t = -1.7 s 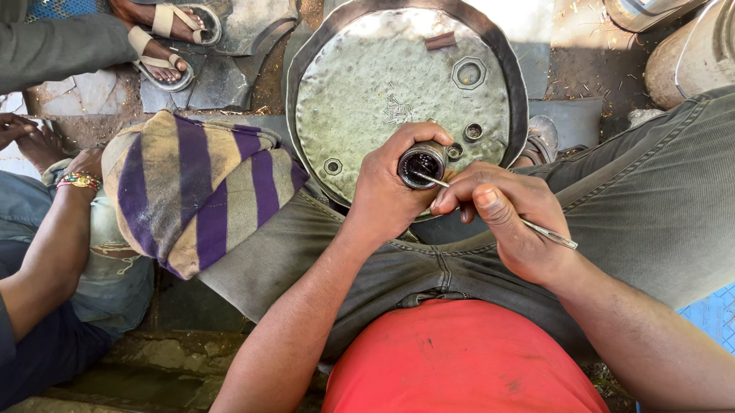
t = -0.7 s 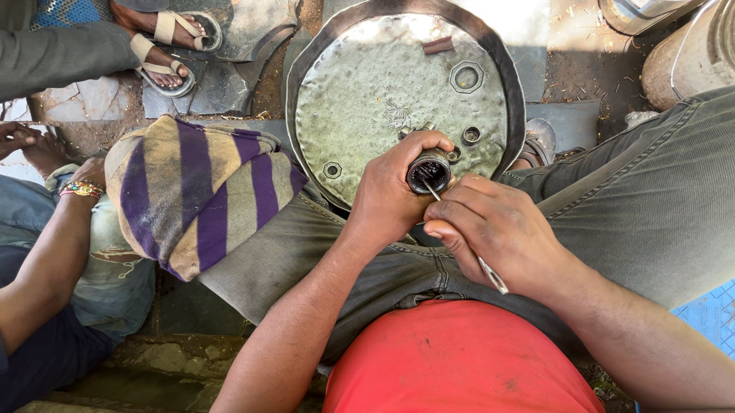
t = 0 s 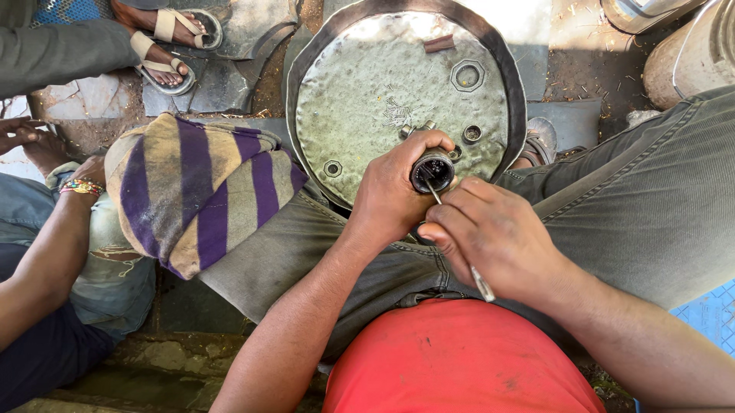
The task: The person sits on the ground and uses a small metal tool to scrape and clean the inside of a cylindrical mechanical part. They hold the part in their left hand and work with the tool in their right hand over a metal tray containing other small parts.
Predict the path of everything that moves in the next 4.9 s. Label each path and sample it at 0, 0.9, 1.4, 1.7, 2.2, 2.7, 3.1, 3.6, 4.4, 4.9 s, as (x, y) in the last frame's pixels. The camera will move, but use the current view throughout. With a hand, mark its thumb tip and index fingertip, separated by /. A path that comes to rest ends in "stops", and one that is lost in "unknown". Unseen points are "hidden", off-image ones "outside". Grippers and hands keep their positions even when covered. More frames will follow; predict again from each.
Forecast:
thin metal scraping tool: (459, 240) (481, 228) (489, 214) (490, 212) (473, 232) (459, 235) (458, 235) (462, 234) (459, 235) (467, 234)
right hand: (425, 232)/(437, 224) (445, 222)/(444, 214) (474, 197)/(447, 216) (476, 197)/(451, 213) (437, 218)/(447, 220) (423, 231)/(437, 222) (422, 229)/(432, 218) (426, 226)/(438, 218) (421, 229)/(436, 220) (433, 225)/(446, 222)

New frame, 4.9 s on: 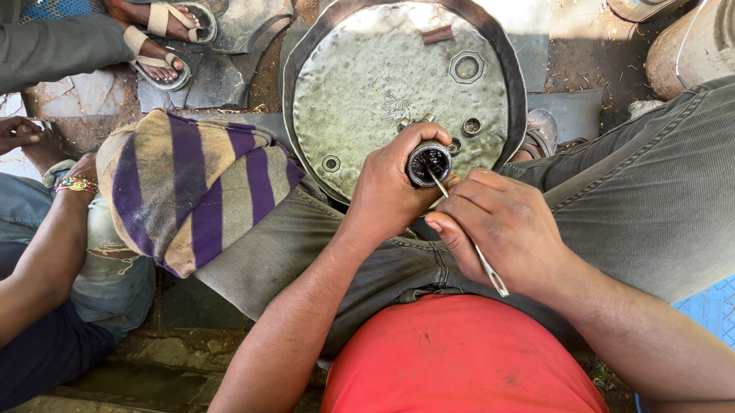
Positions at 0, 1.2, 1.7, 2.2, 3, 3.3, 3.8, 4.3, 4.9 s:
cylindrical metal part: (430, 165) (424, 164) (427, 166) (422, 164) (430, 167) (430, 168) (430, 165) (429, 165) (410, 148)
thin metal scraping tool: (467, 232) (491, 205) (497, 196) (503, 197) (469, 226) (454, 236) (461, 229) (453, 231) (524, 176)
left hand: (453, 180)/(443, 142) (450, 181)/(444, 138) (449, 182)/(444, 139) (449, 182)/(443, 139) (451, 180)/(445, 139) (450, 180)/(444, 141) (453, 181)/(443, 139) (450, 180)/(435, 142) (445, 168)/(431, 124)
right hand: (432, 223)/(446, 219) (474, 186)/(446, 204) (469, 174)/(449, 209) (480, 174)/(456, 204) (431, 221)/(438, 213) (416, 230)/(438, 224) (422, 221)/(439, 215) (418, 225)/(442, 222) (528, 153)/(474, 159)

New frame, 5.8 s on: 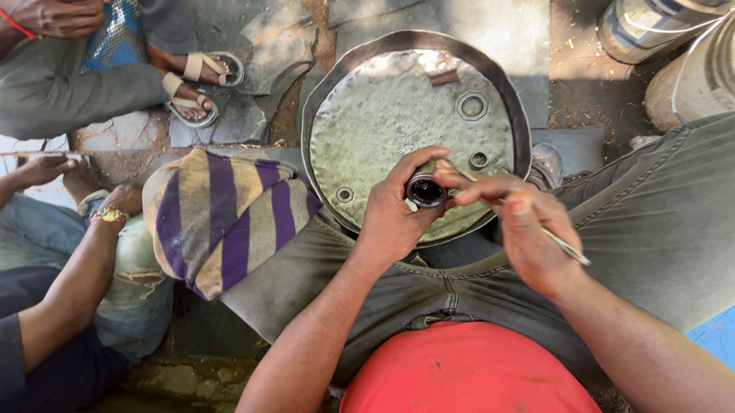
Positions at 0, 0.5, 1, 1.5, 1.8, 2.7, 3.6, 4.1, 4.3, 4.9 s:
cylindrical metal part: (426, 189) (435, 194) (436, 200) (430, 205) (427, 209) (434, 213) (436, 206) stops
thin metal scraping tool: (519, 213) (516, 234) (509, 221) (505, 223) (517, 217) (520, 223) (500, 241) (491, 248) (482, 255) (480, 250)
left hand: (449, 207)/(444, 151) (454, 206)/(448, 164) (447, 226)/(449, 187) (442, 234)/(449, 195) (437, 240)/(450, 201) (438, 244)/(455, 202) (456, 233)/(473, 192) (456, 240)/(468, 200) (459, 248)/(468, 207) (469, 231)/(468, 195)
right hand: (520, 203)/(464, 205) (511, 210)/(480, 244) (485, 191)/(469, 234) (472, 202)/(462, 228) (481, 207)/(472, 221) (486, 206)/(475, 233) (470, 228)/(462, 235) (460, 230)/(453, 237) (447, 251)/(451, 240) (442, 245)/(449, 232)

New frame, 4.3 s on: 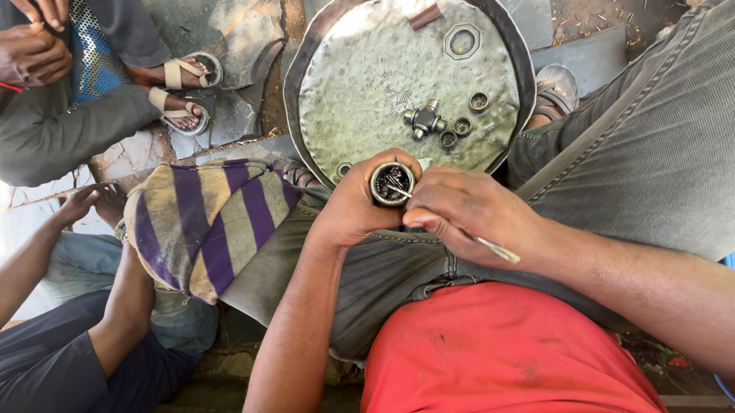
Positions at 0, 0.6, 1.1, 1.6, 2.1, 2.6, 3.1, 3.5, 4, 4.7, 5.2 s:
cylindrical metal part: (392, 184) (393, 177) (401, 168) (407, 175) (406, 180) (398, 180) (402, 182) (408, 187) (408, 197) stops
thin metal scraping tool: (454, 223) (448, 218) (448, 227) (467, 216) (480, 200) (493, 198) (485, 200) (486, 198) (488, 199) (491, 202) (488, 188)
left hand: (431, 218)/(431, 172) (439, 198)/(427, 158) (422, 187)/(411, 150) (428, 189)/(414, 153) (428, 197)/(420, 161) (430, 201)/(420, 160) (429, 205)/(423, 162) (430, 200)/(428, 164) (434, 206)/(443, 167) (439, 206)/(443, 164) (426, 209)/(433, 176)
right hand: (412, 226)/(417, 212) (407, 221)/(410, 205) (405, 230)/(413, 212) (418, 208)/(435, 198) (423, 187)/(435, 194) (445, 204)/(440, 196) (438, 199)/(431, 193) (441, 204)/(432, 205) (443, 217)/(438, 221) (448, 216)/(448, 223) (443, 194)/(451, 225)

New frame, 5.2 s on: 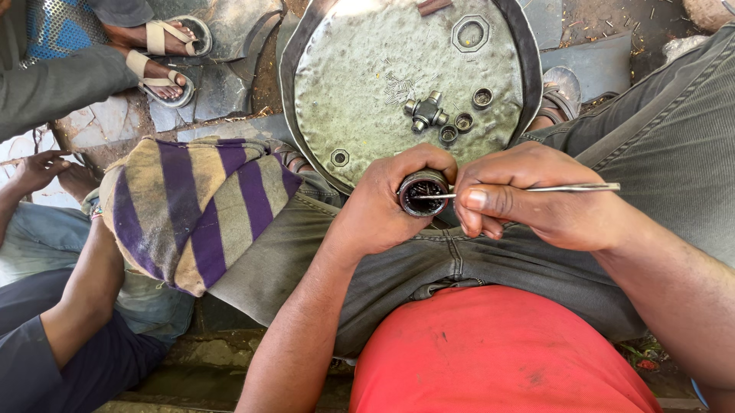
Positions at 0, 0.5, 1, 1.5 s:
cylindrical metal part: (423, 194) (432, 186) (426, 174) (420, 179)
thin metal scraping tool: (517, 192) (513, 219) (481, 239) (513, 194)
left hand: (443, 208)/(456, 174) (457, 194)/(460, 152) (442, 190)/(442, 153) (446, 203)/(444, 162)
right hand: (469, 194)/(471, 227) (457, 228)/(469, 229) (437, 238)/(447, 225) (474, 185)/(460, 221)

